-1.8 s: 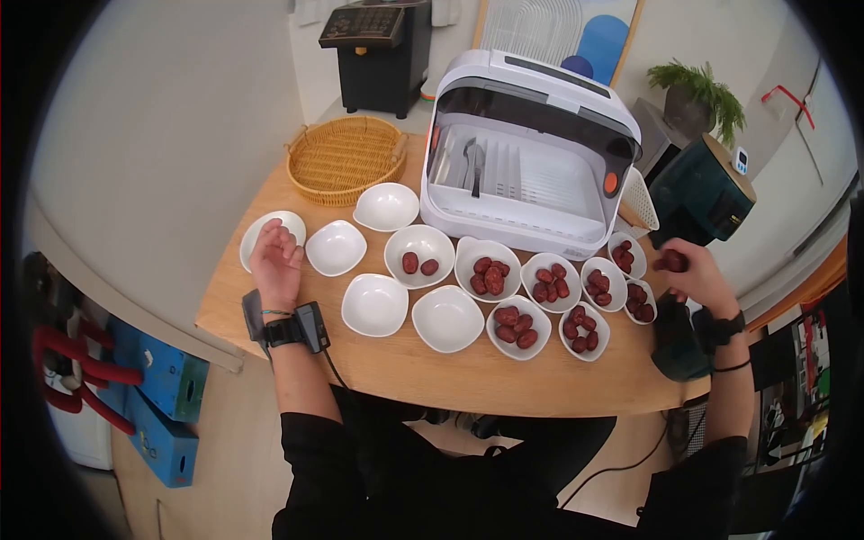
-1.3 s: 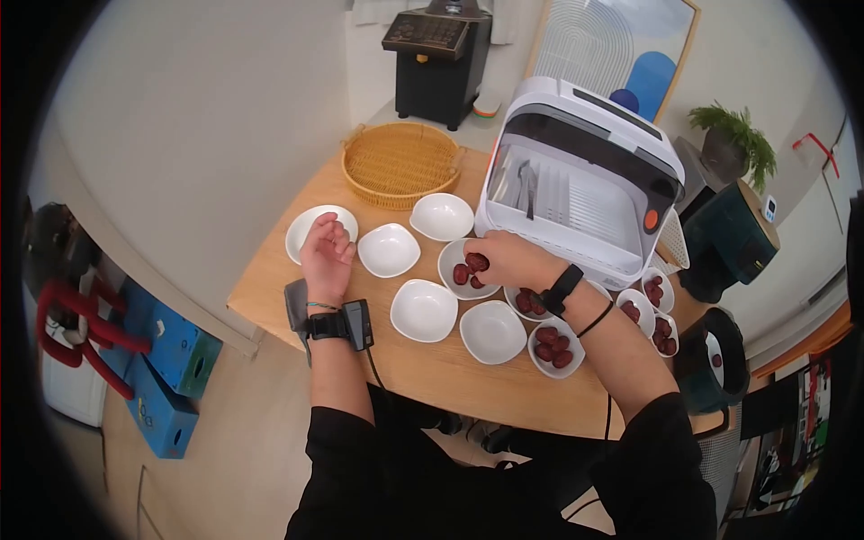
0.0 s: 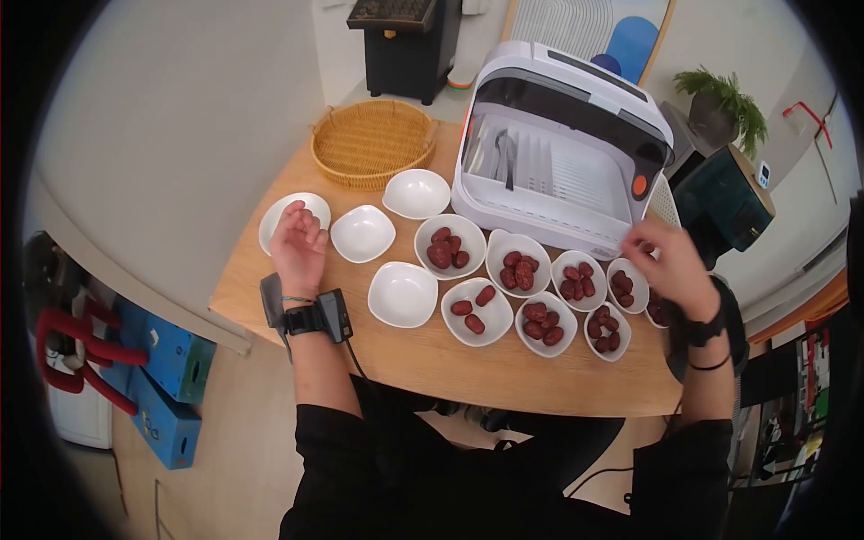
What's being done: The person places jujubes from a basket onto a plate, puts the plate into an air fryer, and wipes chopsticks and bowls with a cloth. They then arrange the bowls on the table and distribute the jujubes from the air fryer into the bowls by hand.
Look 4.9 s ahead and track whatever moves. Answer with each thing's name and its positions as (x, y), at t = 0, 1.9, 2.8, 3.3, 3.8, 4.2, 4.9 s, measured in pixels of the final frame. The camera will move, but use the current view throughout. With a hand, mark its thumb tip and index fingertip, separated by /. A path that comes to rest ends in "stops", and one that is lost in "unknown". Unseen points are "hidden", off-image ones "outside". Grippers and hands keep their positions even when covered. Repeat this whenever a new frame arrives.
handful of red jujubes: hidden hidden (469, 310) (436, 308) (404, 305) stops
right hand: (629, 251)/(633, 248) (701, 316)/(699, 313) (480, 324)/(475, 309) (437, 310)/(432, 295) (483, 285)/(482, 270) (718, 311)/(723, 311) (700, 308)/(700, 308)

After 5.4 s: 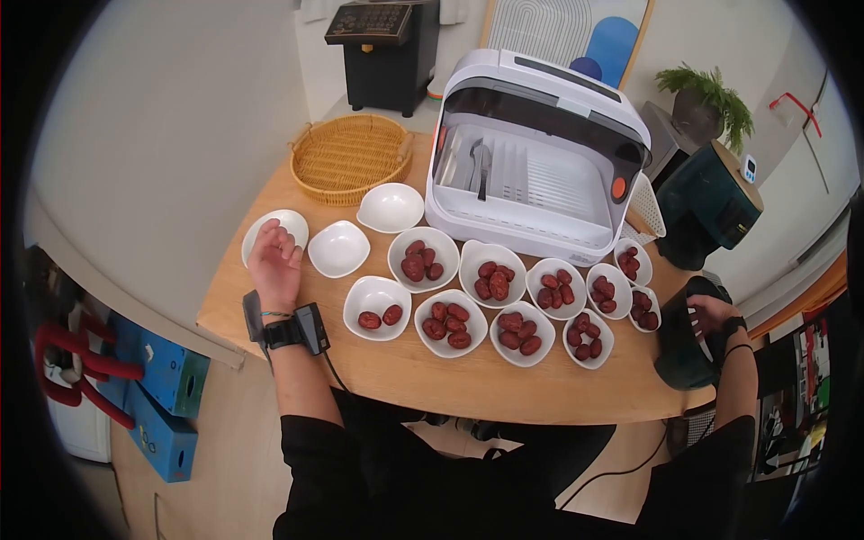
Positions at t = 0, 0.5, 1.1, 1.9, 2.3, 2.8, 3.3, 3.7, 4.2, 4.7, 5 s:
handful of red jujubes: hidden hidden (704, 323) (365, 287) (366, 276) (372, 306) (346, 255) (337, 246) stops
right hand: (688, 302)/(680, 312) (680, 324)/(677, 327) (702, 315)/(697, 314) (366, 306)/(353, 290) (364, 296)/(353, 280) (373, 324)/(364, 310) (352, 269)/(342, 256) (528, 247)/(521, 227) (694, 324)/(699, 329) (685, 317)/(677, 314) (686, 324)/(684, 332)

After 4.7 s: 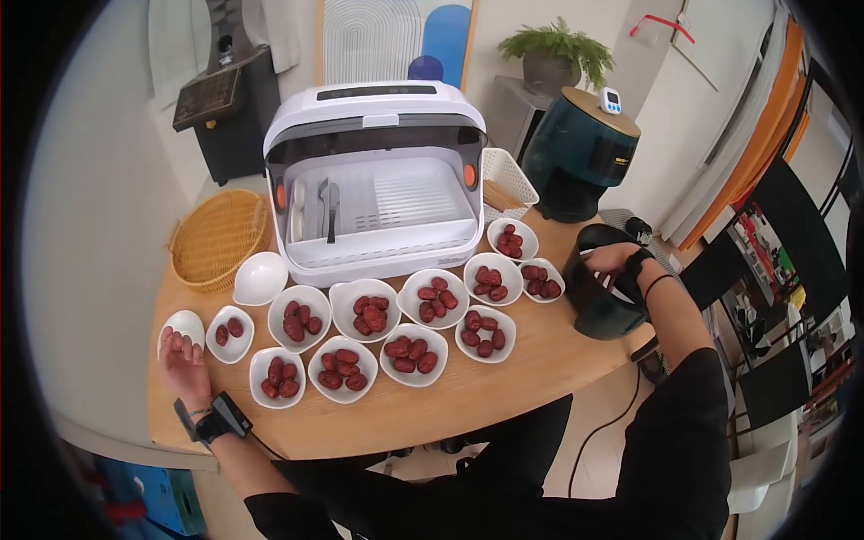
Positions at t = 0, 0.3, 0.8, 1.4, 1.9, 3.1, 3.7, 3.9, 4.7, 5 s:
handful of red jujubes: hidden hidden hidden hidden hidden (600, 255) (360, 238) (271, 251) (214, 296) (216, 297)
right hand: (588, 271)/(581, 269) (593, 276)/(595, 284) (608, 282)/(609, 283) (597, 277)/(595, 280) (584, 256)/(582, 256) (589, 244)/(593, 243) (325, 236)/(331, 237) (242, 253)/(248, 254) (196, 311)/(200, 308) (203, 319)/(206, 313)

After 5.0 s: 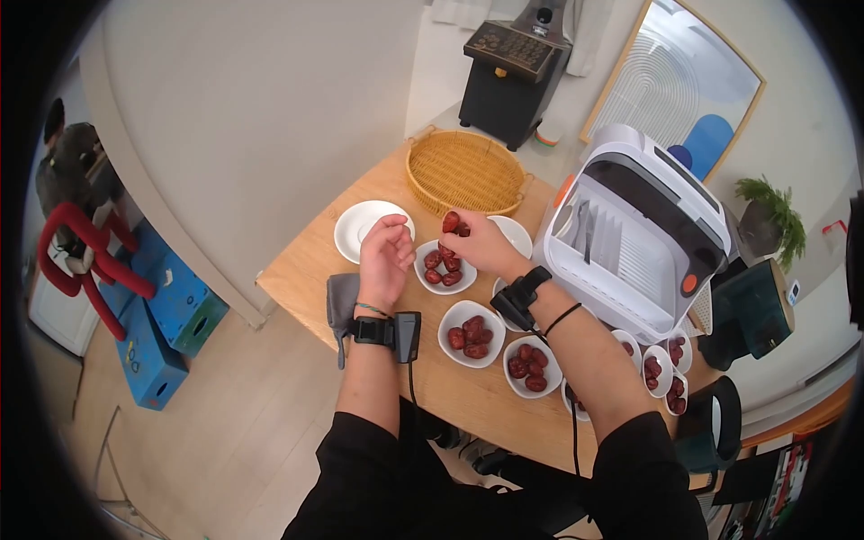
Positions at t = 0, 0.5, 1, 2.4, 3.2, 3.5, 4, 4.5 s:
handful of red jujubes: (455, 225) (491, 212) (500, 245) stops
right hand: (443, 237)/(447, 234) (480, 218)/(484, 215) (529, 224)/(518, 210) (704, 437)/(698, 435) (701, 447)/(696, 450) (702, 454)/(699, 456) (707, 448)/(707, 448) (718, 362)/(723, 359)

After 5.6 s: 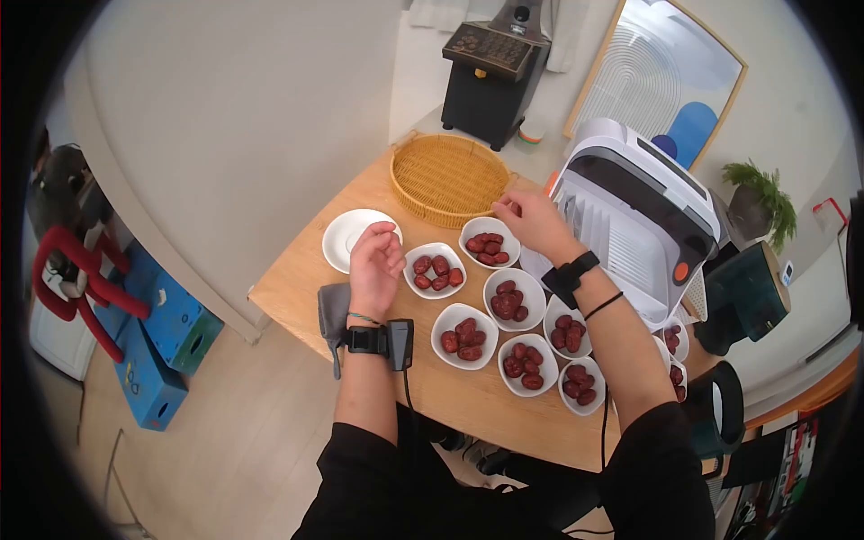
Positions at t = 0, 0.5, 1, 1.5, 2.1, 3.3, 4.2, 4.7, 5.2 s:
gray cloth: (332, 310) (332, 310) (332, 310) (355, 292) (392, 315) (387, 314) (398, 318) (402, 312) (293, 425)
pale square plate: (717, 405) (717, 405) (717, 405) (717, 405) (717, 405) (717, 405) (716, 415) (745, 405) (509, 366)
few red jujubes: hidden (477, 242) (420, 243) (361, 244) stops
left hand: (385, 234)/(390, 226) (385, 235)/(389, 227) (367, 238)/(368, 231) (354, 309)/(353, 304) (386, 328)/(387, 326) (375, 320)/(373, 307) (398, 341)/(389, 303) (389, 329)/(383, 305) (250, 421)/(255, 408)
right hand: (498, 208)/(505, 210) (482, 249)/(480, 243) (403, 228)/(412, 222) (371, 244)/(375, 229) (729, 453)/(743, 447) (730, 467)/(732, 468) (732, 427)/(731, 425) (771, 407)/(767, 404) (604, 371)/(564, 353)

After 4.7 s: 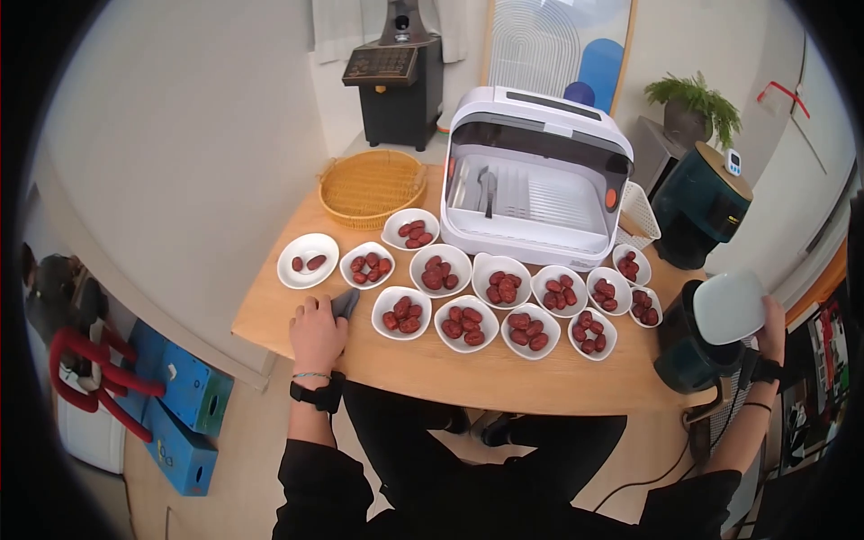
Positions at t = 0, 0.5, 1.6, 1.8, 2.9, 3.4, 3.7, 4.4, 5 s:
gray cloth: (344, 305) (265, 407) (298, 383) (279, 370) (315, 423) (300, 408) (270, 392) (237, 366) (300, 355)
pale square plate: (730, 306) (424, 321) (273, 385) (280, 392) (280, 373) (276, 366) (289, 384) (551, 341) (722, 330)
left hand: (336, 321)/(327, 303) (229, 402)/(230, 389) (291, 372)/(280, 348) (268, 356)/(255, 336) (299, 399)/(285, 387) (288, 400)/(274, 390) (252, 380)/(241, 374) (215, 367)/(203, 357) (271, 366)/(260, 336)
right hand: (762, 299)/(757, 298) (493, 298)/(455, 293) (313, 369)/(299, 370) (301, 381)/(295, 381) (305, 366)/(301, 369) (305, 361)/(297, 359) (310, 368)/(305, 373) (624, 329)/(600, 327) (754, 323)/(743, 321)

